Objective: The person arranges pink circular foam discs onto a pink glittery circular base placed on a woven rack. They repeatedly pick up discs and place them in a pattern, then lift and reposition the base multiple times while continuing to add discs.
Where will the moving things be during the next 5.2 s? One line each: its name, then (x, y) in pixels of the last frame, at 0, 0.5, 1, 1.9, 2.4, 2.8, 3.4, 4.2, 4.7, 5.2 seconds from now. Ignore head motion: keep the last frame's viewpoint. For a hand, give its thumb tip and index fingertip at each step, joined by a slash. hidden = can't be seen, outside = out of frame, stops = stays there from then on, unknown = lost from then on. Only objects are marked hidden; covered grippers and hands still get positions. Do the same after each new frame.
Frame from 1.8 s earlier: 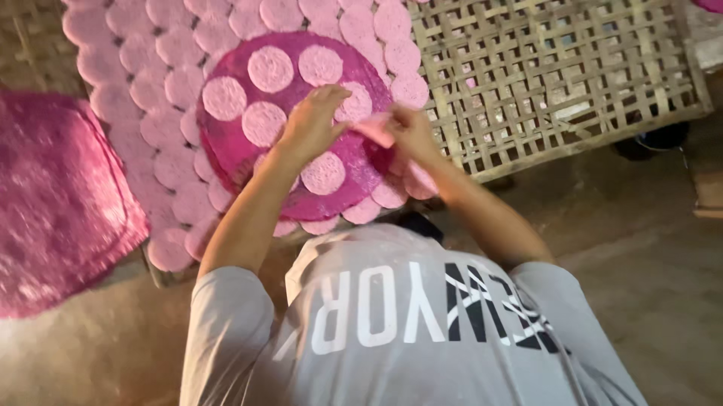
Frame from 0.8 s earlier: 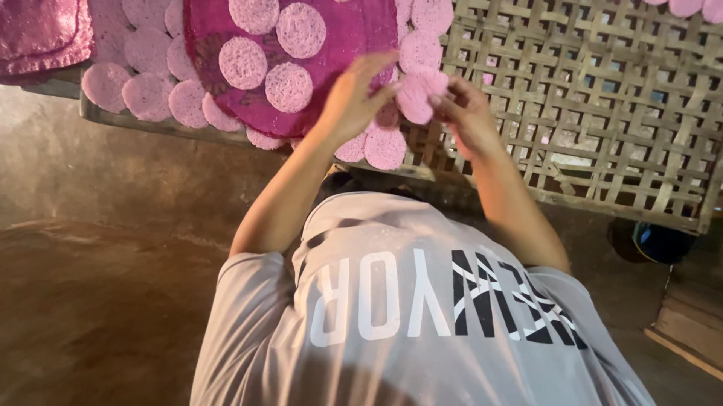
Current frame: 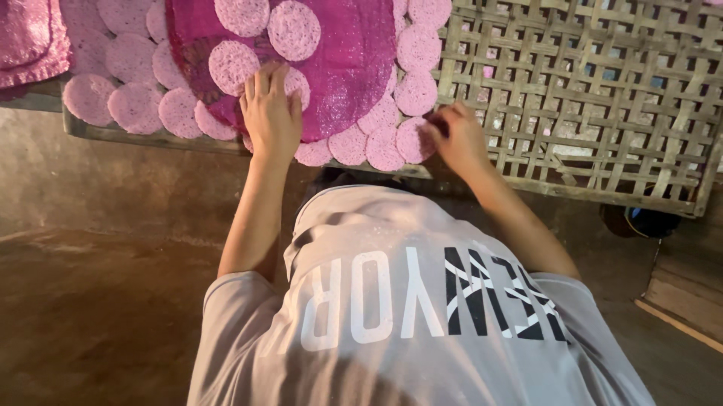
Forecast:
pink foam disc: (416, 92) (416, 92) (416, 92) (417, 106) (432, 97) (479, 38) stops
pink foam disc: (416, 140) (427, 135) (421, 144) (434, 137) stops
pink foam disc: (290, 89) (288, 95) (290, 95) (293, 108) (320, 95) outside outside outside stops
left hand: (298, 95)/(288, 66) (298, 95)/(287, 67) (297, 93)/(287, 69) (288, 104)/(280, 92) (321, 94)/(317, 80) outside outside outside outside (417, 9)/outside
right hand: (426, 130)/(435, 119) (437, 133)/(438, 126) (438, 131)/(431, 117) (419, 105)/(425, 77) (431, 123)/(431, 113) outside outside outside (483, 8)/outside (499, 4)/outside

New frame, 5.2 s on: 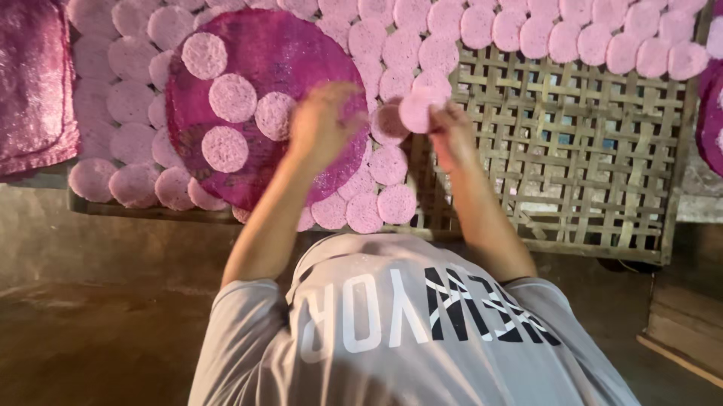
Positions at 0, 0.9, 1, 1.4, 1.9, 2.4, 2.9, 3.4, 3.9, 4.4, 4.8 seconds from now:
round magenta glittery sheet: (267, 109) (267, 109) (267, 109) (267, 109) (267, 109) (267, 109) (289, 106) (415, 127) (409, 139) (413, 136) (370, 122)
pink foam disc: (277, 116) (379, 158) (409, 150) (420, 151) (420, 143) stops
pink foam disc: (225, 149) (225, 149) (225, 149) (231, 155) (349, 172) (428, 178) stops
pink foam disc: (233, 97) (233, 97) (233, 97) (233, 97) (233, 97) (248, 95) (285, 83) (459, 169) (452, 169) (457, 166) (461, 201)
pink foam disc: (204, 55) (204, 55) (204, 55) (204, 55) (204, 55) (204, 55) (241, 69) (416, 132) (411, 139) (404, 121) (349, 111)
left hand: (358, 120)/(350, 93) (358, 169)/(358, 141) (309, 148)/(302, 123) (225, 148)/(207, 131) (355, 179)/(353, 167) (269, 106)/(243, 84) (279, 117)/(277, 92) (403, 180)/(407, 153) (396, 132)/(380, 113) (373, 109)/(372, 101) (314, 93)/(316, 78)
right hand: (434, 107)/(430, 95) (402, 150)/(391, 143) (416, 151)/(418, 135) (421, 159)/(430, 134) (400, 180)/(386, 174) (432, 181)/(441, 162) (433, 153)/(433, 138) (472, 184)/(472, 170) (452, 173)/(464, 158) (467, 174)/(480, 173) (472, 197)/(475, 189)

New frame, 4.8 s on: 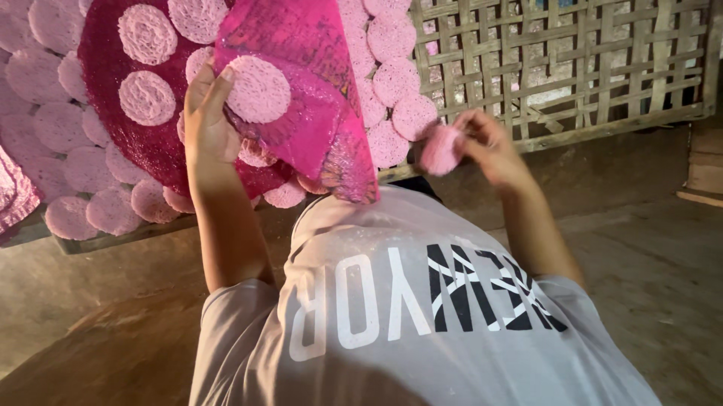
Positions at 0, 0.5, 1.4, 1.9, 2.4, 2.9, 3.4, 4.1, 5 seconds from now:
round magenta glittery sheet: (299, 90) (347, 96) outside outside outside stops
pink foam disc: (441, 149) (415, 157) (347, 177) stops
pink foam disc: (256, 89) (381, 100) outside outside stops
pink foam disc: (254, 27) (254, 27) (254, 27) (244, 28) outside (393, 4) (337, 4) stops
pink foam disc: (198, 16) (198, 16) (198, 16) (198, 16) (176, 19) (180, 14) (386, 48) (324, 61) (324, 61)
pink foam disc: (264, 89) (264, 89) (264, 89) (264, 89) (264, 89) (264, 89) (276, 92) (306, 98) (270, 128)
pink foam disc: (201, 68) (201, 68) (201, 68) (201, 68) (201, 68) (201, 68) (201, 68) (201, 68) (279, 72)
left hand: (230, 68)/(231, 47) (361, 84)/(355, 91) outside (13, 107)/outside (193, 33)/(164, 4) (194, 15)/(179, 4) (287, 78)/(268, 38) (321, 103)/(314, 83) (293, 93)/(275, 53)
right hand: (456, 138)/(458, 128) (417, 125)/(418, 100) outside (257, 59)/(253, 33) outside (418, 7)/outside (412, 42)/(409, 23) (381, 66)/(371, 60) (374, 81)/(362, 75)

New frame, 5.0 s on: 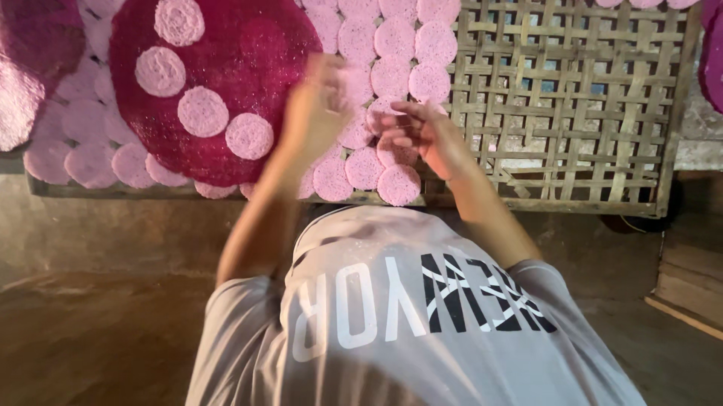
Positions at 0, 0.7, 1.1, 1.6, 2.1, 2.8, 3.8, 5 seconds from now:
round crimson glittery sheet: (217, 77) (217, 77) (217, 77) (217, 77) (152, 103) (263, 170) (297, 127) (297, 127)
pink foam disc: (348, 86) (415, 158) (427, 131) (427, 131) (427, 131) hidden hidden hidden
pink foam disc: (249, 136) (241, 122) (351, 147) (437, 141) (372, 212) stops
pink foam disc: (179, 20) (179, 20) (179, 20) (179, 20) (179, 20) (179, 20) (427, 44) (413, 26)
pink foam disc: (160, 71) (160, 71) (160, 71) (160, 71) (160, 71) (160, 71) (320, 67) (450, 35)
pink foam disc: (202, 112) (202, 112) (202, 112) (202, 112) (202, 112) (202, 112) (202, 112) (386, 106)
left hand: (343, 107)/(336, 70) (228, 128)/(223, 105) (346, 165)/(344, 137) (244, 26)/(221, 5) (302, 83)/(278, 63) (376, 178)/(369, 163) (319, 67)/(310, 54) (389, 123)/(373, 97)
right hand: (417, 113)/(405, 106) (421, 156)/(435, 129) (400, 149)/(377, 147) (440, 147)/(451, 124) (451, 155)/(462, 135) (381, 95)/(374, 80) (433, 41)/(443, 25) (409, 92)/(397, 87)

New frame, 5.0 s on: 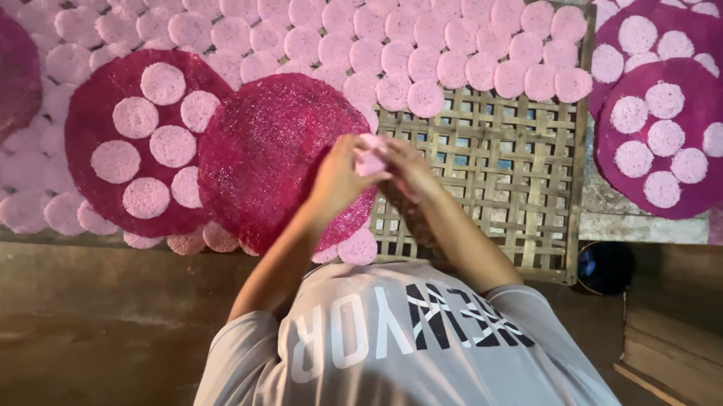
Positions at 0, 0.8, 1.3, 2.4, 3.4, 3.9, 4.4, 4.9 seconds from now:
round crimson glittery sheet: (288, 164) (302, 167) hidden outside hidden hidden hidden hidden
round crimson glittery sheet: (152, 142) (152, 142) (152, 142) (255, 156) (331, 77) stops
pink foam disc: (369, 156) (476, 104) (514, 123) (476, 54) stops
pink foam disc: hidden hidden (312, 117) (312, 117) (376, 94) (486, 85) (490, 78) (481, 77)
pink foam disc: (163, 83) (163, 83) (163, 83) (163, 83) (163, 83) (323, 50) (369, 52) (506, 72)
pink foam disc: (136, 117) (136, 117) (136, 117) (136, 117) (136, 117) (136, 117) (136, 117) (288, 53)
left hand: (376, 172)/(360, 150) (239, 137)/(225, 133) unknown
right hand: (393, 146)/(382, 141) (483, 104)/(499, 92) (520, 139)/(520, 128) (347, 124)/(353, 111) (454, 144)/(450, 135) (493, 83)/(495, 72) (479, 78)/(480, 69) (512, 81)/(514, 72)

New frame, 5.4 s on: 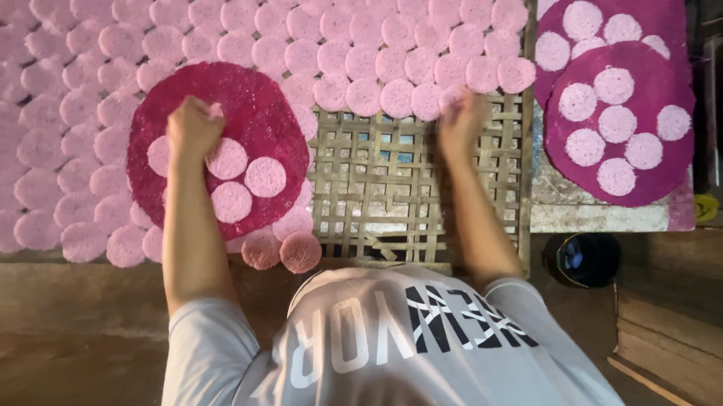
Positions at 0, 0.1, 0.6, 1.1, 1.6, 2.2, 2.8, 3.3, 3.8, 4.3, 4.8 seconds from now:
pink foam disc: (215, 112) (264, 108) (472, 101) (475, 117) stops
pink foam disc: (265, 177) (265, 177) (265, 177) (279, 168) (495, 99) (508, 153) stops
pink foam disc: (226, 158) (226, 158) (226, 158) (226, 158) (212, 157) (242, 164) (341, 167) (309, 189) stops
pink foam disc: (160, 156) (160, 156) (160, 156) (160, 156) (160, 156) (160, 156) (194, 199) (295, 198) (342, 195) (330, 193) (330, 193)
pink foam disc: (230, 202) (230, 202) (230, 202) (230, 202) (230, 202) (230, 202) (230, 202) (230, 202) (267, 234) (349, 222) (347, 212)
pink foam disc: (177, 203) (177, 203) (177, 203) (177, 203) (177, 203) (177, 203) (177, 203) (177, 203) (177, 203) (177, 203) (210, 238)
left hand: (223, 118)/(211, 113) (267, 127)/(260, 112) (253, 155)/(235, 129) (283, 174)/(281, 164) (223, 168)/(203, 144) (254, 169)/(243, 157) (197, 198)/(167, 184) (300, 225)/(287, 204) (248, 244)/(243, 233) (278, 258)/(269, 233) (209, 239)/(203, 229)
right hand: (441, 107)/(448, 95) (402, 120)/(397, 117) (478, 107)/(484, 92) (391, 151)/(383, 145) (501, 102)/(506, 89) (418, 140)/(422, 129) (357, 160)/(359, 139) (327, 183)/(315, 181) (355, 189)/(358, 175) (341, 232)/(332, 223) (337, 222)/(339, 205)

